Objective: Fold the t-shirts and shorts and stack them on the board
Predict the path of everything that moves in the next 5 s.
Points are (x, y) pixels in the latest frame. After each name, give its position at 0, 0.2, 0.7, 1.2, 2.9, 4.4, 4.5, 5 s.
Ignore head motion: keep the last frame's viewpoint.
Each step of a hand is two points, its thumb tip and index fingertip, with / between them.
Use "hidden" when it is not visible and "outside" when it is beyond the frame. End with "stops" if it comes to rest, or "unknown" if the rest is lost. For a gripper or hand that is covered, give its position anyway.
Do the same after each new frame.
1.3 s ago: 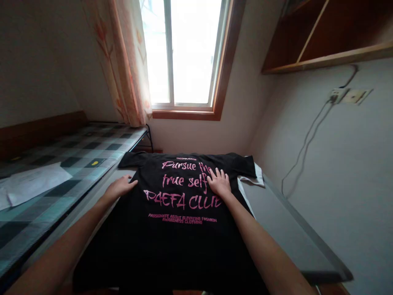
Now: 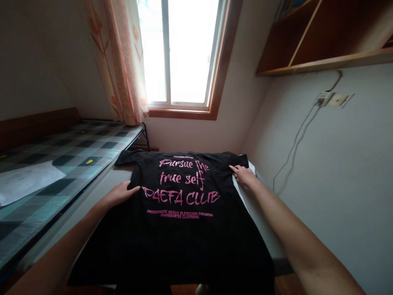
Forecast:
black t-shirt with pink lettering: (179, 206) (180, 206) (182, 207) (176, 207) (169, 208) (181, 207) stops
white t-shirt: (251, 170) (251, 171) (251, 171) (253, 177) (241, 235) (246, 247) stops
left hand: (142, 187)/(138, 188) (141, 188)/(135, 187) (141, 193)/(135, 184) (128, 190)/(128, 184) unknown
right hand: (237, 175)/(229, 166) (234, 172)/(226, 165) (230, 173)/(220, 169) (229, 179)/(223, 177) (233, 169)/(235, 170) (254, 184)/(253, 186) stops

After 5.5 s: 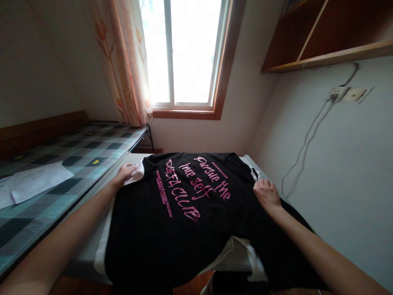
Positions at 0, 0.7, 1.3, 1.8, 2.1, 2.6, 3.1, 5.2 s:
black t-shirt with pink lettering: (184, 210) (184, 210) (184, 210) (185, 210) (184, 210) (184, 209) (183, 207) (185, 202)
white t-shirt: (251, 252) (251, 254) (251, 254) (251, 254) (251, 255) (251, 255) (247, 256) (217, 256)

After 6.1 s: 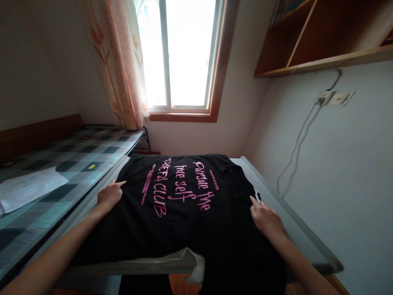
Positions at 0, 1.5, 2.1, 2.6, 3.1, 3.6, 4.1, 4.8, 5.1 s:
black t-shirt with pink lettering: (181, 205) (187, 189) (186, 188) (187, 189) (185, 189) (186, 189) (187, 182) stops
white t-shirt: (195, 264) (196, 244) (184, 252) (187, 249) (187, 250) (188, 249) (189, 234) stops
right hand: (254, 206)/(251, 198) (241, 180)/(240, 175) (238, 185)/(236, 181) (243, 183)/(240, 181) (242, 185)/(240, 182) (242, 184)/(238, 181) (237, 177)/(234, 174) stops

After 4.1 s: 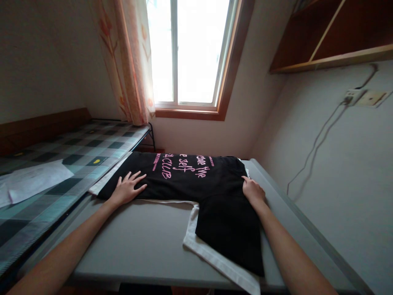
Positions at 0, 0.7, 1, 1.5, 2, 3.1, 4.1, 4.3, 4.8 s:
white t-shirt: (192, 239) (191, 240) (191, 237) (191, 237) (191, 236) (190, 236) (190, 232) stops

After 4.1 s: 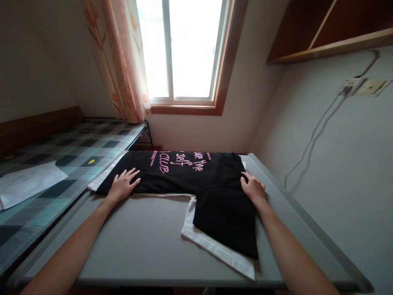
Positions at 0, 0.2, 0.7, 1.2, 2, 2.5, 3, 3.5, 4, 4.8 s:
left hand: (139, 179)/(140, 171) (139, 179)/(139, 172) (140, 178)/(140, 171) (139, 178)/(140, 170) (139, 178)/(140, 170) (143, 180)/(146, 173) (147, 183)/(149, 173) (147, 183)/(149, 173) (147, 183)/(149, 173) (150, 182)/(153, 177)
right hand: (243, 178)/(242, 173) (242, 178)/(242, 173) (241, 176)/(241, 172) (243, 176)/(243, 172) (229, 179)/(231, 172) (230, 180)/(231, 173) (230, 180)/(231, 173) (230, 181)/(231, 173) (229, 177)/(231, 173) (230, 172)/(228, 169)

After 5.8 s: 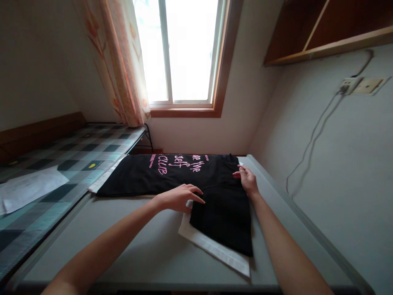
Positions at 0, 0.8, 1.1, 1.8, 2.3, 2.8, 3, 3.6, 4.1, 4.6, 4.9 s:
black t-shirt with pink lettering: (184, 178) (175, 175) (174, 175) (173, 175) stops
left hand: (190, 209)/(206, 205) (195, 172)/(194, 172) (190, 177)/(195, 175) (192, 179)/(194, 173) (192, 178)/(194, 170) (195, 179)/(193, 171) (192, 177)/(191, 170) (195, 179)/(194, 174) (194, 178)/(194, 174) (192, 175)/(192, 171) (206, 190)/(209, 186)
right hand: (239, 166)/(237, 166) (247, 165)/(240, 169) (231, 172)/(230, 177) (214, 180)/(214, 172) (230, 178)/(227, 176) (233, 176)/(232, 177) (232, 173)/(231, 176) (224, 176)/(222, 172) (216, 167)/(217, 168) (217, 170)/(216, 165) (233, 172)/(233, 168)

